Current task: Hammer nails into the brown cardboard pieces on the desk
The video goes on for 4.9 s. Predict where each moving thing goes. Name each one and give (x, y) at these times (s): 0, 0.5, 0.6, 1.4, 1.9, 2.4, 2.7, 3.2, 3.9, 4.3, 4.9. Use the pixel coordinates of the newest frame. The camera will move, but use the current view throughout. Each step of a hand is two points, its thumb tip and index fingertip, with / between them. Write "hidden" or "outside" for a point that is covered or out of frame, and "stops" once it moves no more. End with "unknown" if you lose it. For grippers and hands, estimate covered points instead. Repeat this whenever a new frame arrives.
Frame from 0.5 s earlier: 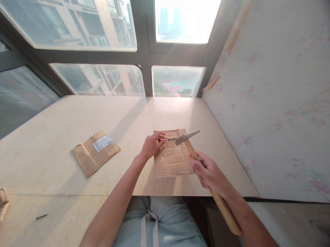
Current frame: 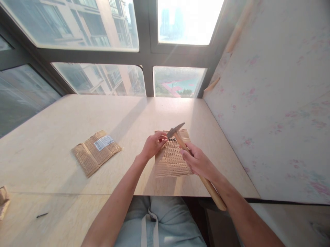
wooden-handled hammer: (187, 151) (189, 150) (188, 150) (184, 150) (184, 150) (184, 150) (184, 150) (185, 150) (193, 153) (204, 164) (197, 173)
left hand: (167, 140)/(167, 136) (167, 140)/(167, 136) (167, 140)/(167, 137) (166, 141)/(164, 137) (166, 141)/(164, 136) (166, 141)/(164, 137) (166, 141)/(164, 137) (166, 141)/(165, 138) (166, 141)/(166, 136) (146, 147)/(144, 138) (21, 242)/(26, 231)
right hand: (180, 151)/(178, 151) (182, 150)/(180, 149) (181, 150)/(180, 150) (178, 150)/(178, 152) (178, 149)/(179, 153) (179, 150)/(179, 153) (179, 149)/(179, 153) (179, 150)/(179, 153) (187, 153)/(185, 154) (197, 164)/(193, 159) (190, 179)/(188, 167)

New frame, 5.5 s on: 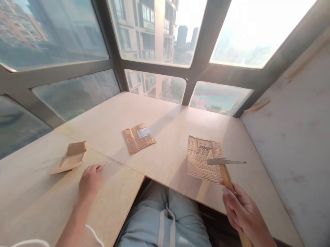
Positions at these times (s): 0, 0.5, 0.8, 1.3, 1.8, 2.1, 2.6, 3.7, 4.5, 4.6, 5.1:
wooden-handled hammer: (230, 188) (235, 197) (239, 199) (239, 194) (237, 194) (238, 194) (236, 190) (219, 158) stops
small dark nail: (103, 165) (158, 143) (187, 141) (199, 144) (199, 144) (199, 144) stops
left hand: (101, 167)/(103, 168) (159, 144)/(158, 142) (187, 141)/(190, 140) (198, 144)/(203, 139) (198, 143)/(204, 139) (198, 143)/(204, 141) (199, 145)/(203, 139) (197, 144)/(203, 139) (198, 146)/(202, 136) stops
right hand: (224, 188)/(219, 181) (230, 195)/(224, 188) (234, 197)/(226, 190) (235, 193)/(227, 188) (234, 192)/(226, 187) (234, 192)/(226, 187) (231, 187)/(224, 184) (213, 155)/(212, 159) (212, 156)/(211, 159) (212, 157)/(210, 159) (212, 157)/(212, 161)

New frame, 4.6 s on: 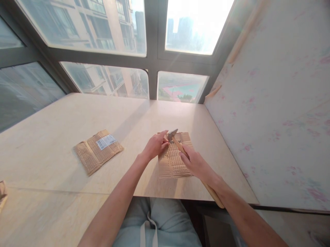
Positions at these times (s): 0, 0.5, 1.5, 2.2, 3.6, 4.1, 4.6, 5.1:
left hand: (167, 143)/(169, 132) (168, 144)/(167, 133) (168, 144)/(168, 133) (168, 144)/(168, 134) (166, 142)/(165, 134) (162, 144)/(156, 139) (162, 144)/(159, 141) (163, 144)/(159, 140)

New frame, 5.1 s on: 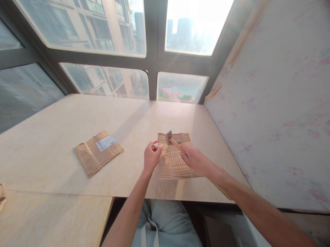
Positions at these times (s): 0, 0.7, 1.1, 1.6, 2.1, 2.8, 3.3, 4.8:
wooden-handled hammer: (185, 152) (210, 162) (217, 187) (218, 166) (204, 164) (204, 164) (205, 166) (205, 172)
left hand: (163, 145)/(159, 141) (150, 151)/(148, 151) (148, 191)/(145, 186) (152, 192)/(151, 186) (152, 196)/(151, 189) (152, 198)/(150, 190) (159, 229)/(161, 222) (170, 243)/(177, 240)
right hand: (181, 152)/(180, 155) (203, 162)/(198, 158) (217, 185)/(208, 177) (213, 164)/(209, 158) (200, 159)/(197, 159) (198, 159)/(197, 158) (198, 161)/(199, 160) (169, 228)/(163, 229)

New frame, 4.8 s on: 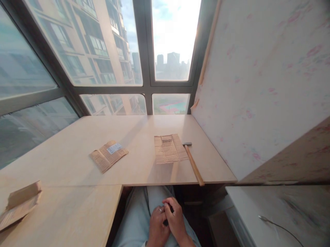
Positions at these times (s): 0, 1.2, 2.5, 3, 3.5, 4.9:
perforated brown cardboard with a row of nails: (170, 148) (170, 148) (170, 148) (170, 148) (170, 148) (208, 146)
left hand: (169, 217)/(174, 215) (172, 216)/(174, 213) (172, 216)/(173, 218) (148, 175)/(149, 175) (162, 144)/(163, 145) (195, 140)/(196, 143)
right hand: (167, 204)/(162, 205) (166, 201)/(162, 202) (167, 201)/(163, 202) (193, 176)/(190, 175) (180, 141)/(176, 144) (222, 140)/(217, 145)

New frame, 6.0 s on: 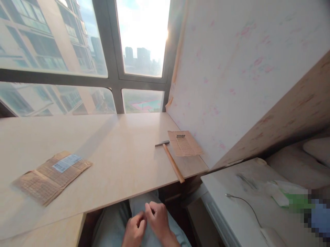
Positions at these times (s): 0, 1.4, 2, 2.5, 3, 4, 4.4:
perforated brown cardboard with a row of nails: (185, 143) (185, 143) (185, 143) (185, 143) (183, 143) outside outside
left hand: (148, 217)/(146, 225) (134, 217)/(134, 222) (134, 216)/(133, 223) (154, 172)/(154, 169) (178, 140)/(178, 140) outside outside
right hand: (148, 203)/(153, 215) (145, 203)/(150, 214) (147, 207)/(154, 217) (202, 144)/(203, 144) (187, 138)/(187, 140) outside outside

